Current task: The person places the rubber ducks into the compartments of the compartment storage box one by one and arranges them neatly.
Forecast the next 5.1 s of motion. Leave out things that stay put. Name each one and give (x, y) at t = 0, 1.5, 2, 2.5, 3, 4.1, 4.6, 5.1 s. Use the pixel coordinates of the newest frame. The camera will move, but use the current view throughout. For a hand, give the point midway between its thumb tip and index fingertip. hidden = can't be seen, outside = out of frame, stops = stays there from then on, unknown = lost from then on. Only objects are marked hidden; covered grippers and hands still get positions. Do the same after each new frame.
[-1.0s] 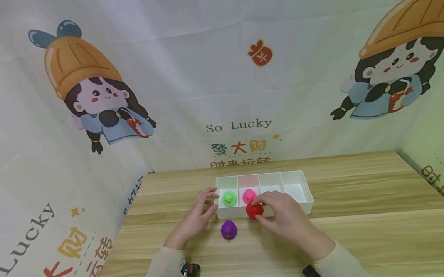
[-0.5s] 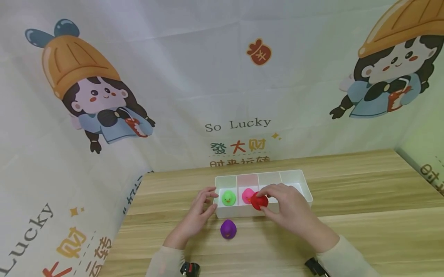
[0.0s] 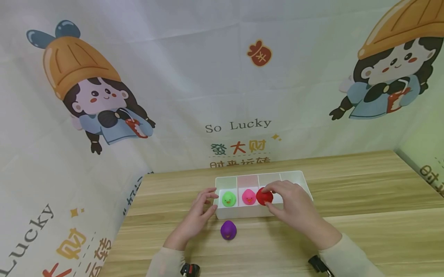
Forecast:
right hand: (256, 194) (263, 189) (262, 189) (260, 188) (262, 189) (257, 192) (254, 199) (250, 204)

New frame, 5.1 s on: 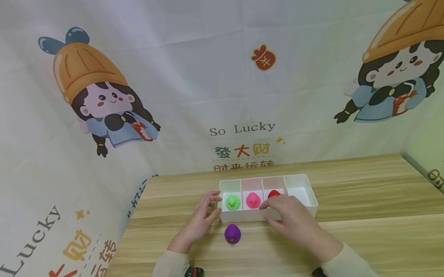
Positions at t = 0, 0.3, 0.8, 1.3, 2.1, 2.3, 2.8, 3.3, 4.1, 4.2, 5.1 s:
purple rubber duck: (232, 234) (232, 234) (232, 234) (232, 234) (232, 234) (232, 234) (233, 234) (232, 234) (233, 234) (234, 234) (243, 227)
right hand: (254, 207) (251, 212) (247, 217) (243, 221) (233, 226) (231, 226) (227, 226) (226, 229) (225, 227) (227, 227) (236, 222)

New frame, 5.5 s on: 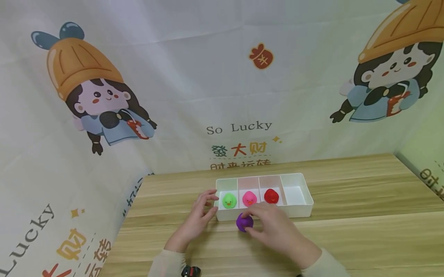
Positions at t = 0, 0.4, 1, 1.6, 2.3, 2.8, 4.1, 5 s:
purple rubber duck: (244, 222) (250, 218) (259, 206) (269, 201) (278, 197) (286, 192) (294, 191) (293, 193)
right hand: (237, 217) (243, 213) (252, 203) (262, 199) (270, 194) (277, 190) (283, 188) (281, 189)

